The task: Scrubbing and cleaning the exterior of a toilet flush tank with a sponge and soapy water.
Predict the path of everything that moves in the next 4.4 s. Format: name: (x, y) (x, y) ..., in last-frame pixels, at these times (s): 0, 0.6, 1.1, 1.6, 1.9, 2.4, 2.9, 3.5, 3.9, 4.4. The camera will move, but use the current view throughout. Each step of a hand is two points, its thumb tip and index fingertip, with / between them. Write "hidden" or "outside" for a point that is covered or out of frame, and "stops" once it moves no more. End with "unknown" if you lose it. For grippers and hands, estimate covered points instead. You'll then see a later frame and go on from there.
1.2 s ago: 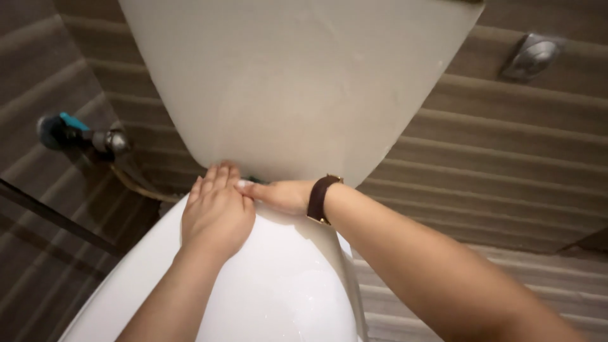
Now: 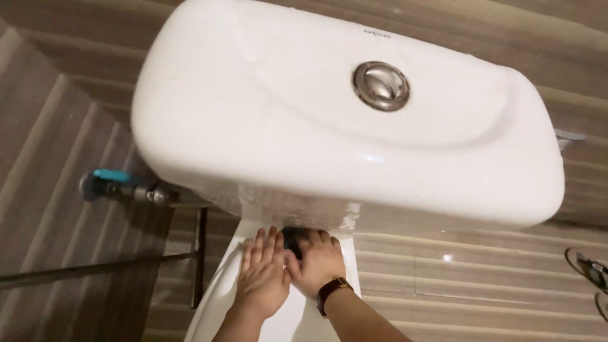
green scouring sponge: (295, 239) (301, 245) (308, 248) (329, 239) (378, 263) (461, 83) (437, 63) (456, 34) (494, 49) (535, 71)
left hand: (286, 267)/(277, 234) (296, 266)/(285, 231) (298, 268)/(292, 233) (303, 282)/(302, 221) (327, 296)/(333, 216) (375, 168)/(372, 73) (342, 116)/(352, 38) (339, 105)/(358, 30) (403, 114)/(400, 25) (453, 154)/(486, 60)
right hand: (288, 254)/(294, 234) (309, 248)/(312, 239) (318, 261)/(316, 246) (339, 248)/(344, 228) (377, 263)/(385, 230) (453, 156)/(453, 91) (399, 108)/(471, 44) (394, 87)/(455, 11) (435, 120)/(451, 47) (489, 140)/(491, 86)

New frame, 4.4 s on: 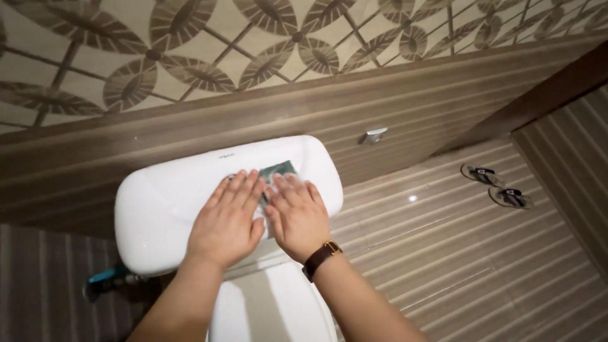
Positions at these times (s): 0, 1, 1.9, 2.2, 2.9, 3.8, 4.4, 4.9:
green scouring sponge: (275, 179) (284, 153) (301, 165) (314, 147) (290, 146) (210, 190) (180, 188) (161, 185)
left hand: (259, 218)/(258, 180) (260, 205)/(258, 168) (280, 197)/(275, 165) (281, 194)/(274, 163) (269, 183)/(259, 153) (234, 205)/(239, 183) (194, 190)/(162, 166) (152, 191)/(150, 162)
right hand: (265, 212)/(265, 187) (273, 172)/(286, 144) (295, 193)/(293, 170) (300, 160)/(313, 139) (266, 170)/(271, 140) (194, 237)/(195, 197) (203, 212)/(197, 180) (154, 210)/(155, 168)

